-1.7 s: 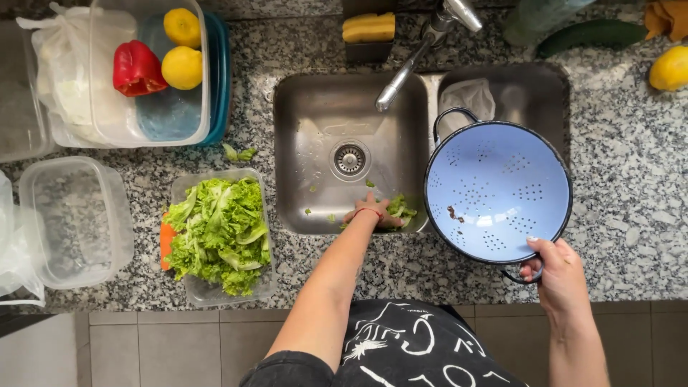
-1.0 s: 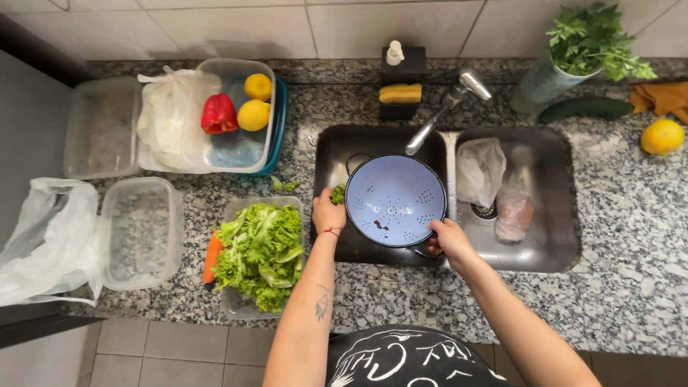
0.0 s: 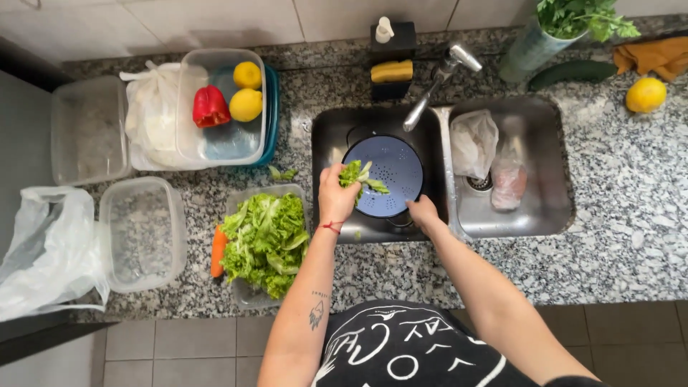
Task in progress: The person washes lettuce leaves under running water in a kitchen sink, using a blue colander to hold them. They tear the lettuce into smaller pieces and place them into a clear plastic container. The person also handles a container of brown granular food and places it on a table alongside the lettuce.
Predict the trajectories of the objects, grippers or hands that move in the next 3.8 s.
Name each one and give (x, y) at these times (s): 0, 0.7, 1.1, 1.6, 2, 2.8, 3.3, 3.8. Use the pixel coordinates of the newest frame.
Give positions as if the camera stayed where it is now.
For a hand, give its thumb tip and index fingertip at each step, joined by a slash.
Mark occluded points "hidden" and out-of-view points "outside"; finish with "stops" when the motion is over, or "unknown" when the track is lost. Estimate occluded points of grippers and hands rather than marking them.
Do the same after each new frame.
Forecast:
handful of lettuce scraps: (359, 176) (360, 182) (415, 191) (417, 194) (423, 184) (454, 192) (429, 186) (502, 186)
small lettuce piece: (282, 173) (282, 173) (282, 173) (282, 173) (282, 173) (350, 167) (410, 161) hidden
left hand: (358, 187)/(349, 174) (359, 190)/(351, 174) (419, 186)/(424, 172) (419, 166)/(412, 159) (350, 171)/(338, 162) (288, 169)/(288, 168) (402, 167)/(402, 156) (428, 228)/(430, 214)
right hand: (403, 201)/(418, 198) (402, 197)/(416, 200) (418, 155)/(407, 134) (422, 156)/(405, 158) (433, 150)/(416, 165) (457, 161)/(445, 172) (421, 159)/(415, 166) (494, 163)/(498, 158)

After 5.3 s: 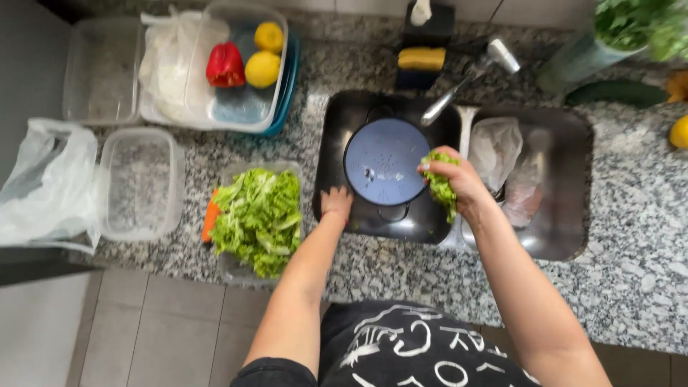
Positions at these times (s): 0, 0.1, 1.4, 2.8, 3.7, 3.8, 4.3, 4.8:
handful of lettuce scraps: (441, 183) (449, 184) (406, 178) (268, 202) (352, 236) (336, 238) (308, 184) (329, 40)
white plastic bag: (48, 188) (48, 188) (48, 188) (220, 107) (370, 222) (360, 219) (350, 175) (350, 44)
left hand: (343, 205)/(351, 195) (344, 203)/(351, 196) (382, 157)/(385, 156) (119, 171)/(167, 145) (298, 256)/(328, 205) (290, 258)/(324, 214) (254, 178)/(279, 149) (290, 21)/outside
right hand: (420, 166)/(427, 159) (430, 170)/(436, 162) (399, 152)/(392, 157) (244, 190)/(246, 176) (375, 238)/(378, 242) (391, 218)/(416, 194) (433, 143)/(435, 127) (364, 45)/outside

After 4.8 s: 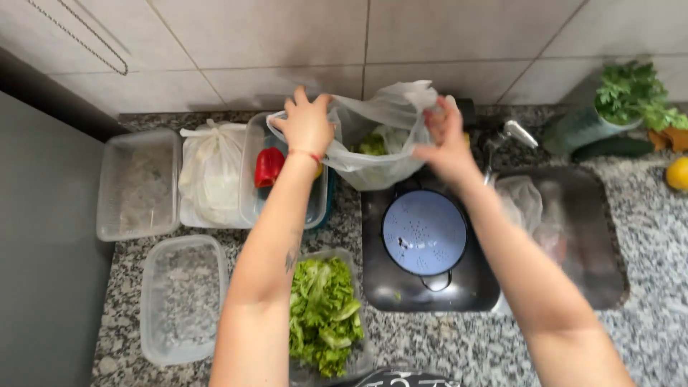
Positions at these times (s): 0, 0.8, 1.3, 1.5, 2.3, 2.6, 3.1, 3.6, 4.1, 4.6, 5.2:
white plastic bag: (378, 138) (371, 150) stops
clear container of lettuce: (324, 314) (324, 314) (317, 312) (321, 312) outside outside outside outside outside outside outside
left hand: (332, 130)/(329, 101) (247, 244)/(235, 226) (288, 358)/(281, 341) (288, 354)/(285, 340) outside outside outside outside outside outside outside
right hand: (409, 149)/(442, 99) (400, 193)/(396, 144) (359, 322)/(361, 316) (366, 320)/(371, 317) outside outside outside outside outside outside outside

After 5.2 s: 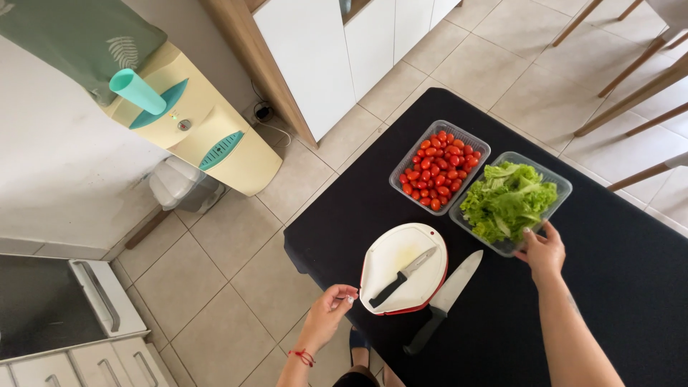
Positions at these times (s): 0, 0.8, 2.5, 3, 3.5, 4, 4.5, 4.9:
clear container of lettuce: (511, 202) (512, 210) (512, 209) (508, 204) (502, 233) hidden hidden hidden
left hand: (349, 298)/(358, 295) (351, 322)/(357, 316) unknown
right hand: (526, 231)/(542, 222) (507, 259)/(497, 231) (429, 206)/(432, 189) (488, 245)/(479, 231) (394, 258)/(399, 244) outside outside outside

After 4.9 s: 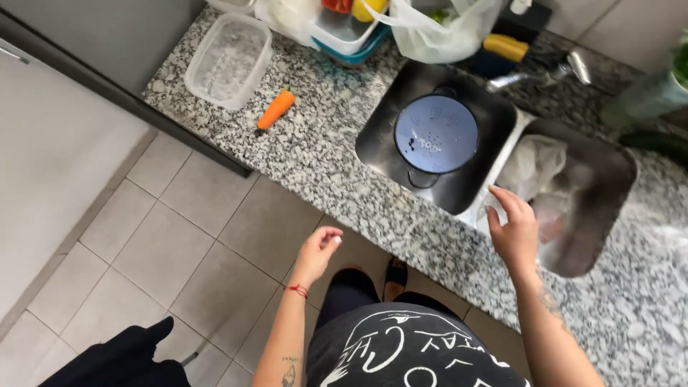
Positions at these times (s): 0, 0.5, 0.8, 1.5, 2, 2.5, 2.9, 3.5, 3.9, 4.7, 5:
clear container with red pepper and lemons: (346, 16) (346, 16) outside outside (366, 13) (348, 15) (349, 23) stops
teal plastic lid: (355, 41) (355, 41) (355, 41) (354, 15) (311, 105) (305, 127) (308, 128) (253, 123) (305, 141) (293, 124) (293, 124)
clear container of brown lentils: hidden hidden hidden (345, 7) (307, 103) (304, 130) (305, 129) (362, 128) (409, 147) (360, 137) (351, 131)
left hand: (337, 240)/(340, 233) (276, 108)/(280, 98) (271, 100)/(277, 96) (319, 30)/(320, 46) (271, 120)/(275, 122) (285, 173)/(274, 154) (314, 182)/(315, 154) (207, 149)/(210, 138) (262, 155)/(260, 146) (309, 126)/(325, 105) (316, 123)/(334, 98)
right hand: (491, 208)/(490, 189) (364, 80)/(374, 67) (357, 30)/(363, 32) (407, 18)/(405, 18) (393, 52)/(394, 45) (370, 76)/(383, 77) (337, 150)/(335, 153) (370, 157)/(375, 161) (427, 181)/(425, 183) (404, 176)/(405, 174) (335, 170)/(368, 114)

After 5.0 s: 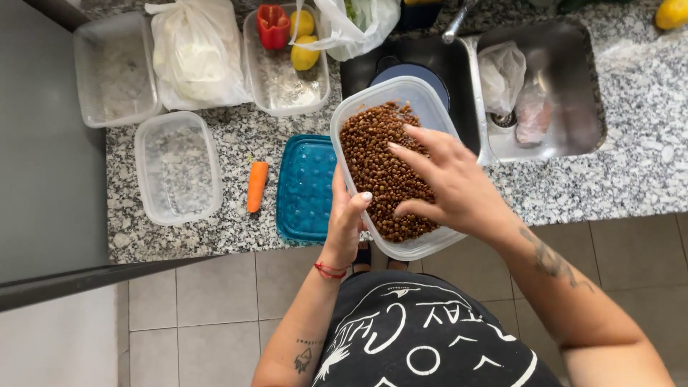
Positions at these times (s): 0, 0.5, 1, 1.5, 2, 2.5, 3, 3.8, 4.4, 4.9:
clear container of brown lentils: (400, 169) (401, 184) (399, 187) (397, 183) (398, 182) (400, 181) (383, 185) (387, 174) (395, 182) (400, 190)
left hand: (369, 186)/(343, 144) (370, 199)/(345, 159) (366, 205)/(344, 166) (364, 202)/(342, 164) (363, 201)/(341, 163) (364, 203)/(343, 168) (351, 197)/(325, 160) (360, 197)/(337, 161) (360, 204)/(345, 167) (359, 211)/(352, 173)
right hand: (400, 210)/(396, 141) (408, 227)/(387, 202) (412, 170)/(399, 167) (403, 169)/(397, 165) (391, 178)/(395, 175) (390, 170)/(392, 169) (478, 109)/(480, 97) (421, 216)/(420, 201) (401, 181)/(403, 176) (464, 225)/(488, 195)

